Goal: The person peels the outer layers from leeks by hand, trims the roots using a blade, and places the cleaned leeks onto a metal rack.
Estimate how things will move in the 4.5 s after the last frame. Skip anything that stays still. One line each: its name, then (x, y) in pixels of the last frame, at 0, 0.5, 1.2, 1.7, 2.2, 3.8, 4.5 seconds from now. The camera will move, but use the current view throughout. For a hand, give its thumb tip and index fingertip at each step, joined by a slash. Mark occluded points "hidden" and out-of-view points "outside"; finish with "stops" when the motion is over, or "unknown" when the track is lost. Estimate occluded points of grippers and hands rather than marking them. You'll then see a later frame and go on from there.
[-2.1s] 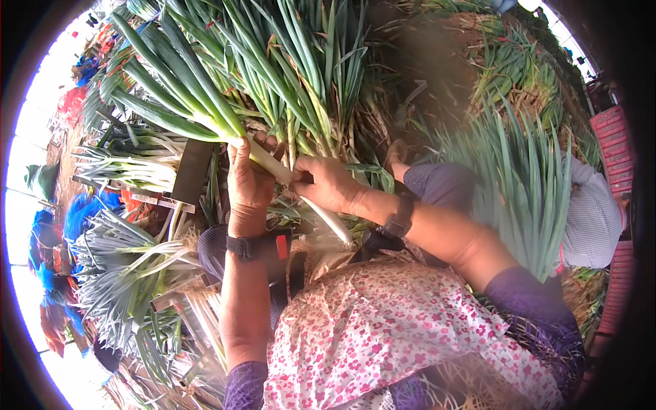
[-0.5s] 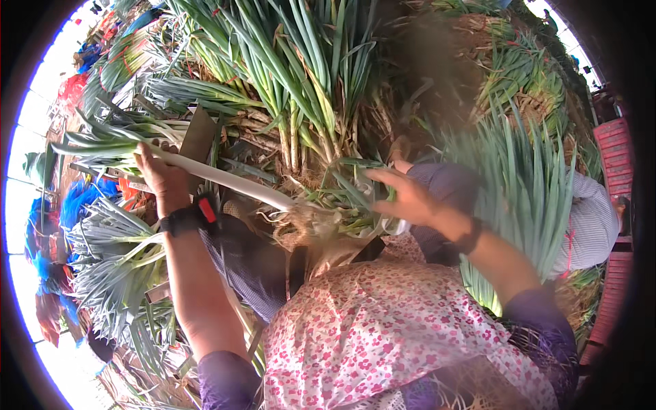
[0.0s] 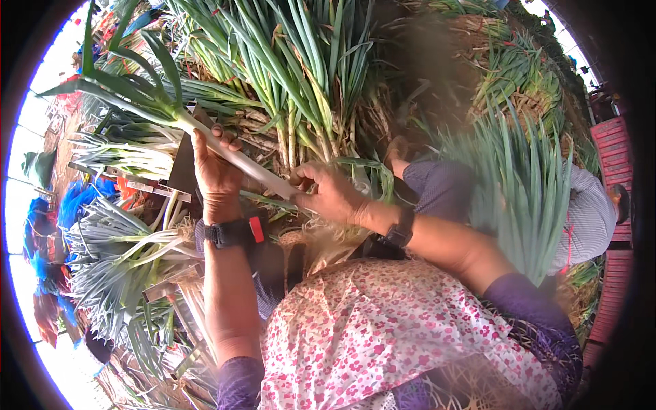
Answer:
leek with long white stalk: (187, 121) (182, 126) (165, 166) (184, 160) (121, 257) (118, 266) (118, 266)
left hand: (196, 131)/(209, 120) (186, 130)/(203, 133) (148, 161)/(166, 157) (182, 161)/(185, 163) (94, 254)/(97, 250) (244, 120)/(255, 118) (224, 110)/(242, 107)
right hand: (296, 200)/(295, 186) (305, 199)/(305, 194) (355, 216)/(357, 211) (322, 203)/(307, 179) (287, 207)/(277, 188) (270, 167)/(270, 162) (294, 185)/(296, 176)

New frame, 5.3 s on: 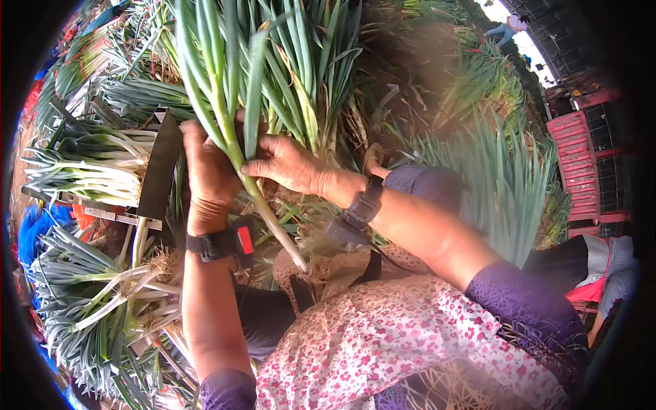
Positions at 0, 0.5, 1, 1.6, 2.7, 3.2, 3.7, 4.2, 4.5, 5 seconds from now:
leek with green leaves: (233, 152) (177, 142) (219, 132) (219, 137) (187, 151) (209, 134) (190, 134) (170, 145) (193, 144) (178, 154)
left hand: (199, 123)/(240, 111) (154, 124)/(181, 104) (184, 121)/(222, 97) (200, 121)/(219, 117) (157, 126)/(169, 112) (180, 120)/(209, 108) (167, 123)/(187, 110) (142, 125)/(157, 112) (168, 120)/(180, 110) (139, 132)/(153, 120)
right hand: (245, 174)/(238, 164) (352, 234)/(357, 226) (236, 151)/(232, 158) (248, 172)/(248, 156) (317, 231)/(317, 227) (242, 169)/(247, 154) (244, 169)/(251, 165) (342, 200)/(343, 200) (230, 157)/(228, 149) (283, 179)/(283, 184)

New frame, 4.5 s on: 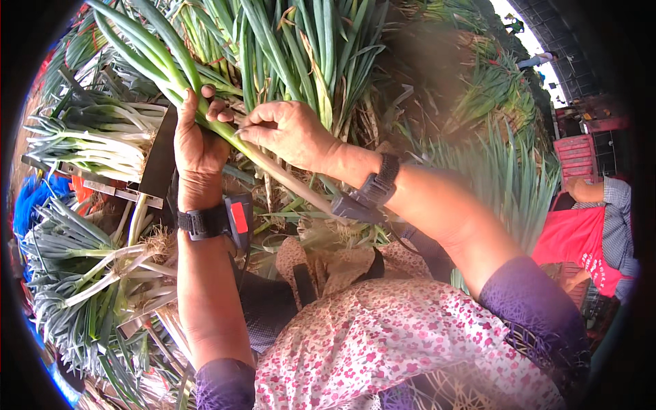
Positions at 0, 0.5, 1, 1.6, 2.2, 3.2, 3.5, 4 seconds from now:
leek with green leaves: (210, 120) (192, 130) (204, 124) (171, 124) (184, 117) hidden hidden hidden
slender leek with green leaves: hidden hidden hidden hidden hidden (258, 138) (258, 138) (269, 165)
left hand: (186, 92)/(200, 84) (153, 103)/(169, 91) (163, 93)/(185, 86) (153, 97)/(156, 104) (181, 96)/(170, 95) (313, 136)/(312, 127) (316, 144)/(316, 140) (250, 128)/(236, 114)
right hand: (249, 137)/(247, 129) (302, 166)/(301, 172) (271, 173)/(264, 134) (336, 184)/(332, 191) (275, 197)/(264, 176) (288, 148)/(287, 147) (256, 154)/(270, 155) (284, 206)/(283, 204)

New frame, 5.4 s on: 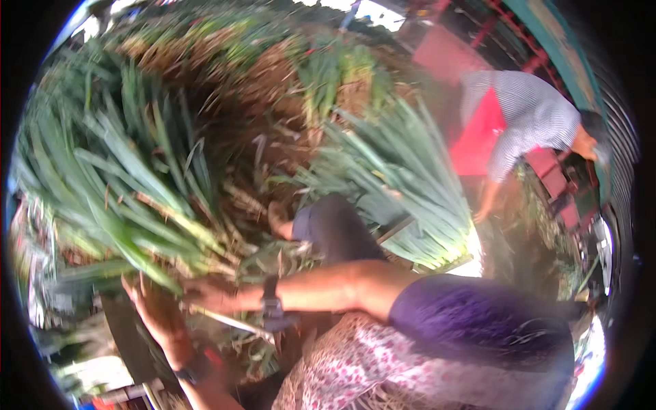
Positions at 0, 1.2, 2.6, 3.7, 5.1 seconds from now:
slender leek with green leaves: (169, 285) (138, 297) (149, 301) (153, 296) (128, 303)
left hand: (138, 282)/(144, 262) (121, 308)/(120, 293) (134, 297)/(129, 284) (136, 295)/(131, 280) (106, 309)/(115, 290)
right hand: (184, 304)/(178, 296) (182, 316)/(173, 298) (173, 311)/(165, 299) (180, 305)/(179, 296) (176, 305)/(177, 300)

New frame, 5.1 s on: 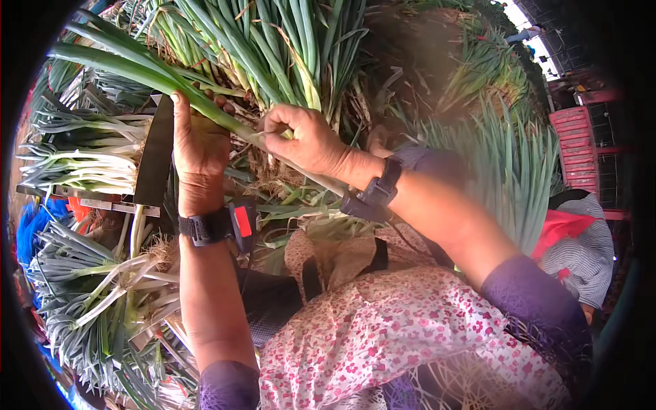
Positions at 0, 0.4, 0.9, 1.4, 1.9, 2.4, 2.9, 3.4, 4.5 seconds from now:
slender leek with green leaves: (205, 107) (213, 113) (207, 116) (199, 118) (195, 117) (149, 137) (146, 125) (165, 117) (156, 126)
left hand: (175, 95)/(203, 83) (208, 99)/(218, 92) (184, 96)/(204, 75) (155, 101)/(213, 81) (173, 95)/(209, 76) (126, 108)/(144, 102) (135, 108)/(148, 105) (155, 98)/(162, 95) (139, 101)/(148, 99)
right hand: (267, 140)/(273, 135) (304, 102)/(305, 102) (258, 140)/(247, 149) (246, 154)/(243, 152) (284, 117)/(282, 120) (377, 218)/(378, 213) (312, 190)/(297, 136) (306, 139)/(299, 137) (322, 206)/(325, 203)

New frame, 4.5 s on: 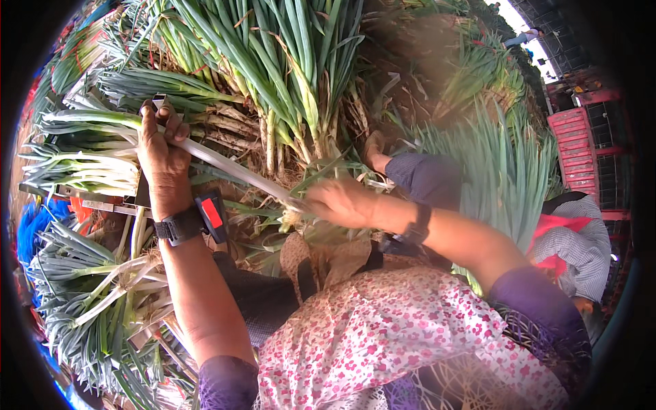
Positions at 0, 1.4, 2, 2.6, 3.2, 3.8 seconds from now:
slender leek with green leaves: (159, 129) (88, 140) (98, 120) stops
thick leek with broad leaves: hidden hidden hidden (292, 123) (246, 130) (230, 123)
left hand: (143, 105)/(152, 103) (124, 123)/(112, 132) (156, 129)/(152, 124) (187, 122)/(191, 116) (243, 101)/(252, 101) (206, 112)/(216, 97)
right hand: (318, 210)/(321, 208) (149, 138)/(149, 127) (174, 148)/(170, 141) (289, 138)/(297, 133) (282, 152)/(279, 158) (247, 144)/(249, 123)

